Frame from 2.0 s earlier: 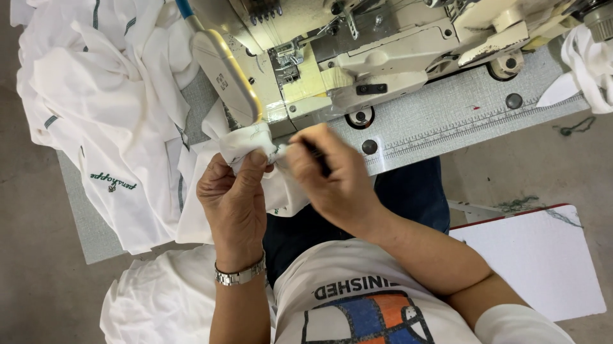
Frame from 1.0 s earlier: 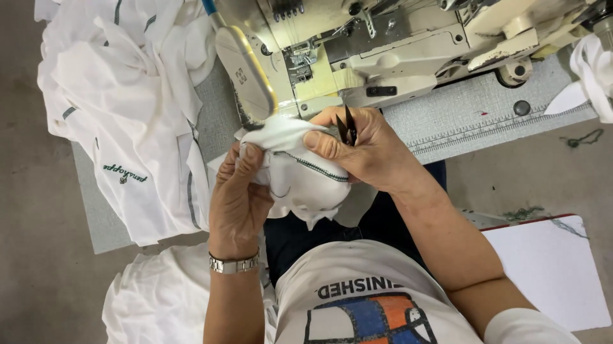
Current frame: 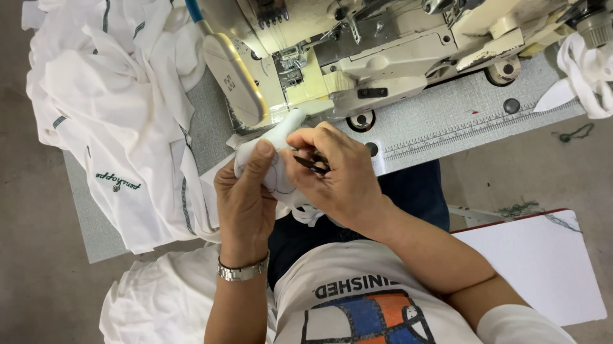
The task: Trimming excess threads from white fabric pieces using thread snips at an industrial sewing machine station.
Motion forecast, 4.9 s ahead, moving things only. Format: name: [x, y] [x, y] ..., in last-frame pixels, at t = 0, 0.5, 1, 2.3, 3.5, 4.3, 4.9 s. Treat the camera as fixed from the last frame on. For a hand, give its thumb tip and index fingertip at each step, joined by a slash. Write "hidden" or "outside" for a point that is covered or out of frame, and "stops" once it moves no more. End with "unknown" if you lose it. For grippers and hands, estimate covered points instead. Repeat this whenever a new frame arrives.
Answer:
black thread snips: [314, 164] [352, 134] [304, 163] [316, 171] [353, 154] [311, 167] [313, 176]
left hand: [263, 144]/[271, 150] [257, 139]/[262, 144] [256, 144]/[255, 150] [262, 155]/[260, 163] [251, 152]/[250, 162] [259, 158]/[255, 170] [248, 158]/[242, 165]
right hand: [289, 148]/[289, 147] [312, 130]/[320, 126] [292, 167]/[286, 171] [297, 158]/[295, 154] [326, 149]/[322, 153] [300, 167]/[294, 176] [295, 180]/[287, 176]

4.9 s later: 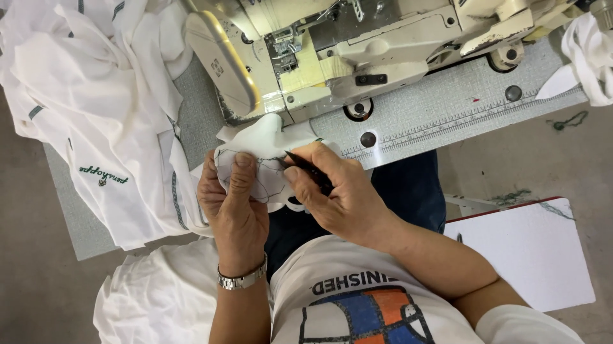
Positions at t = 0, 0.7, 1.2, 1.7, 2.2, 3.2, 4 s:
white fabric piece with green stitching: [266, 162] [271, 166] [263, 174] [257, 172] [271, 168] [263, 161] [273, 161]
black thread snips: [309, 170] [329, 171] [411, 122] [306, 181] [363, 149] [308, 187] [358, 153]
left hand: [240, 151]/[234, 159] [243, 154]/[239, 161] [211, 150]/[211, 154] [217, 147]/[217, 152] [223, 141]/[228, 141] [231, 131]/[244, 129] [257, 137]/[246, 134]
right hand: [290, 174]/[281, 170] [307, 168]/[307, 175] [373, 121]/[372, 122] [281, 178]/[284, 167] [326, 139]/[321, 152] [286, 178]/[291, 163] [316, 130]/[311, 142]

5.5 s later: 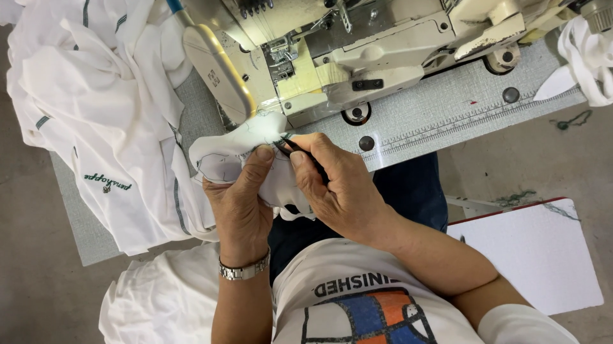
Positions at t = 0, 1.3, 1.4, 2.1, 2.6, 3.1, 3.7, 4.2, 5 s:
white fabric piece with green stitching: [254, 158] [265, 166] [266, 166] [259, 156] [260, 158] [259, 159] [259, 159] [259, 159] [267, 164]
black thread snips: [302, 155] [326, 163] [335, 144] [308, 168] [309, 165] [308, 169] [310, 170] [312, 171] [321, 164]
left hand: [268, 150]/[250, 135] [266, 159]/[246, 151] [269, 159]/[248, 149] [267, 153]/[245, 145] [267, 155]/[250, 149] [268, 155]/[249, 144] [270, 155]/[250, 141] [273, 160]/[253, 144] [281, 170]/[267, 159]
right hand: [296, 161]/[287, 152] [300, 155]/[295, 155] [308, 146]/[302, 151] [302, 173]/[287, 164] [304, 170]/[290, 165] [299, 172]/[287, 163] [301, 170]/[287, 162] [309, 172]/[295, 168] [314, 160]/[309, 175]

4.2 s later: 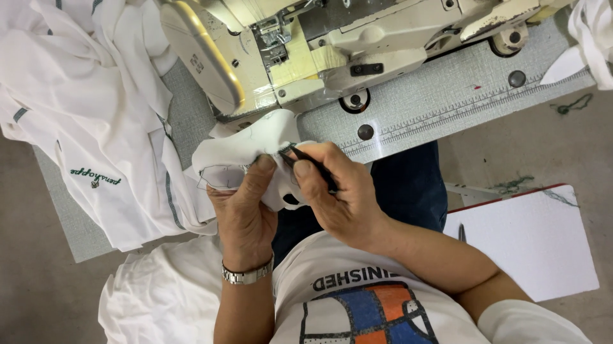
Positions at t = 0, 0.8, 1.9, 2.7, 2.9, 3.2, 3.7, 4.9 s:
white fabric piece with green stitching: [253, 153] [262, 158] [268, 163] [310, 171] [308, 165] [281, 169] [290, 168] [275, 170]
black thread snips: [309, 165] [319, 158] [403, 109] [352, 145] [361, 126] [354, 134] [338, 124] [315, 174]
left hand: [267, 154]/[246, 137] [277, 164]/[261, 153] [245, 156]/[229, 154] [317, 236]/[314, 149] [315, 193]/[296, 150] [243, 153]/[249, 150] [292, 185]/[282, 165] [261, 139]/[263, 149]
right hand: [306, 166]/[290, 163] [311, 154]/[306, 170] [361, 111]/[364, 121] [303, 166]/[311, 148] [315, 137]/[312, 142] [323, 139]/[320, 141] [302, 135]/[305, 133] [301, 150]/[296, 151]

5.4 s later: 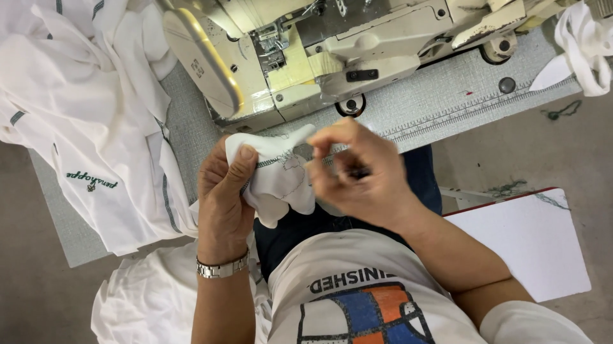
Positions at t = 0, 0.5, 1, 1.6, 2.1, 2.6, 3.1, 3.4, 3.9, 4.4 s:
black thread snips: [354, 172] [417, 127] [313, 172] [312, 167] [318, 175] [396, 142] [305, 195] [371, 158] [313, 189] [302, 204]
left hand: [247, 145]/[253, 153] [242, 146]/[245, 155] [257, 152]/[252, 158] [265, 155]/[260, 159] [268, 156]/[261, 161] [246, 164]/[244, 158] [290, 182]/[269, 174] [270, 176]/[254, 167] [278, 180]/[267, 162] [273, 176]/[268, 154]
right hand: [314, 158]/[312, 142] [362, 145]/[367, 153] [300, 181]/[294, 167] [303, 167]/[307, 169] [303, 180]/[300, 148] [362, 127]/[361, 135] [296, 178]/[297, 167] [335, 146]/[335, 145] [306, 176]/[311, 158] [298, 180]/[291, 167]

